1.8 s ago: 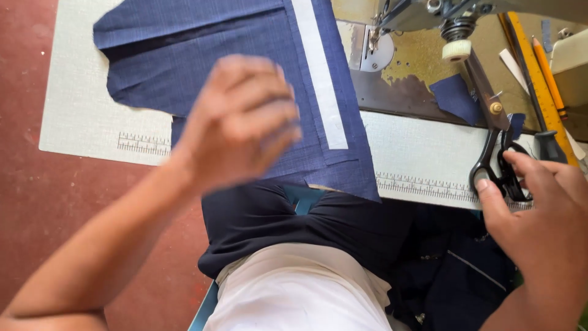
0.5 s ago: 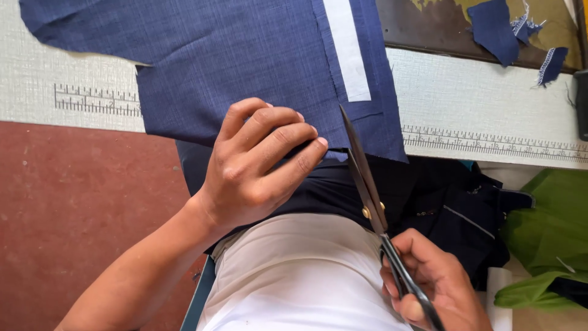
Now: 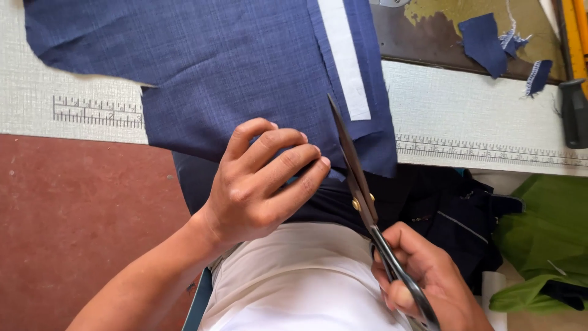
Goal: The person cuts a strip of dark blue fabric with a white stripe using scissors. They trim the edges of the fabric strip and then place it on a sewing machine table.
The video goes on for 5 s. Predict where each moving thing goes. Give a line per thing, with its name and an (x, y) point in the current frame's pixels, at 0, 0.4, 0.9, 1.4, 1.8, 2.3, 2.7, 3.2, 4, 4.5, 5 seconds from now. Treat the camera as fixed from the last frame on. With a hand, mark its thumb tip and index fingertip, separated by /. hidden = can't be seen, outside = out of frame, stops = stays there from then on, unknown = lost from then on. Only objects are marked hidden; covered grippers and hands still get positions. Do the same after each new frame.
black-handled tailor's scissors: (367, 213) (362, 190) (349, 162) (347, 133) (336, 94) (322, 52) (310, 15) outside outside outside (390, 138)
dark blue fabric strip with white stripe: (334, 23) (331, 38) (327, 42) (335, 46) (331, 31) (330, 17) (328, 4) (346, 112) (343, 71) (344, 38) (344, 38)
wide irregular dark blue fabric piece: (188, 26) (178, 47) (160, 45) (158, 40) (168, 49) (175, 47) (182, 50) (182, 44) (194, 38) (149, 50) outside
left hand: (313, 158)/(320, 167) (310, 163)/(314, 174) (309, 180)/(311, 190) (313, 196)/(309, 207) (316, 210)/(312, 218) (316, 219)/(311, 228) (317, 224)/(313, 233) (315, 230)/(316, 236) (317, 233)/(317, 238) (301, 267)/(312, 260) (68, 113)/(67, 111)
right hand: (397, 297)/(382, 271) (385, 260)/(373, 249) (364, 223)/(366, 224) (364, 182)/(359, 196) (358, 133)/(354, 160) (335, 77)/(341, 115) (318, 32)/(331, 73) outside/(328, 30) outside outside (419, 213)/(431, 191)

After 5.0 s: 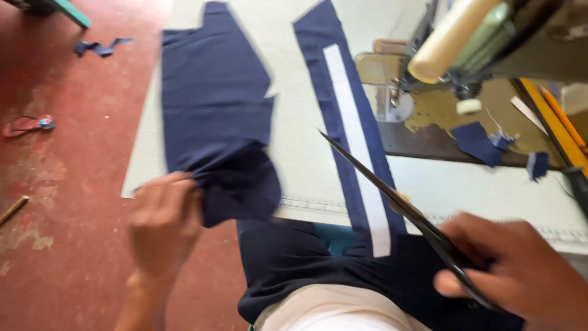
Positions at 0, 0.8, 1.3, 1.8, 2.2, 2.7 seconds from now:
black-handled tailor's scissors: (409, 211) (507, 145) (499, 142) stops
dark blue fabric strip with white stripe: (355, 138) (355, 138) (360, 118) (349, 114) (350, 136) (406, 110)
wide irregular dark blue fabric piece: (219, 124) (429, 304) outside hidden hidden hidden
left hand: (195, 190)/(195, 189) outside (435, 262)/(450, 241) unknown
right hand: (436, 277)/(447, 259) (515, 236)/(520, 201) outside (427, 251)/(412, 253) (403, 271)/(405, 270) (349, 243)/(376, 183)

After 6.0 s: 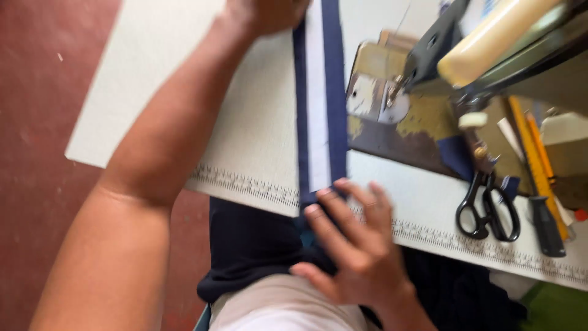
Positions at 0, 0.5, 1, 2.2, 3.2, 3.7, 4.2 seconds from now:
dark blue fabric strip with white stripe: (317, 83) (193, 62) (245, 148) (294, 128) (292, 131) (259, 136) (270, 130)
right hand: (286, 262)/(305, 209) (313, 239)/(328, 189) (431, 185)/(434, 158) (372, 241)/(388, 188) (366, 248)/(390, 187) (390, 234)/(431, 182) (376, 218)/(393, 169)

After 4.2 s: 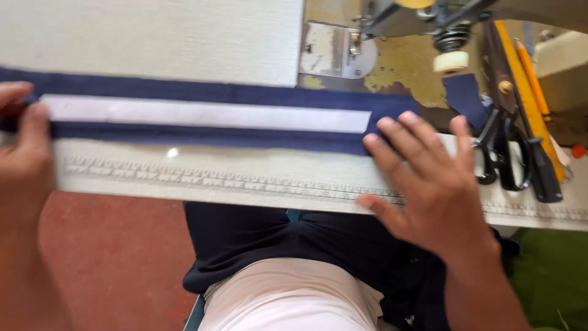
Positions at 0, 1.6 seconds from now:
dark blue fabric strip with white stripe: (216, 115) (200, 98)
left hand: (34, 100)/(28, 85) (4, 120)/(18, 113)
right hand: (354, 198)/(366, 139) (345, 178)/(356, 107)

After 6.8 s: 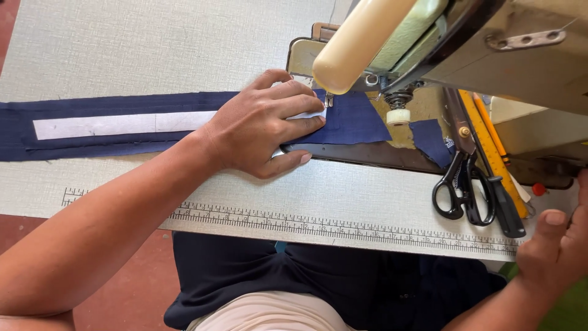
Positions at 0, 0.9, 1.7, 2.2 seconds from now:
dark blue fabric strip with white stripe: (184, 122) (187, 124) (189, 120) (207, 119)
left hand: (309, 156)/(322, 125) (308, 157)/(322, 127) (312, 159)/(323, 119) outside

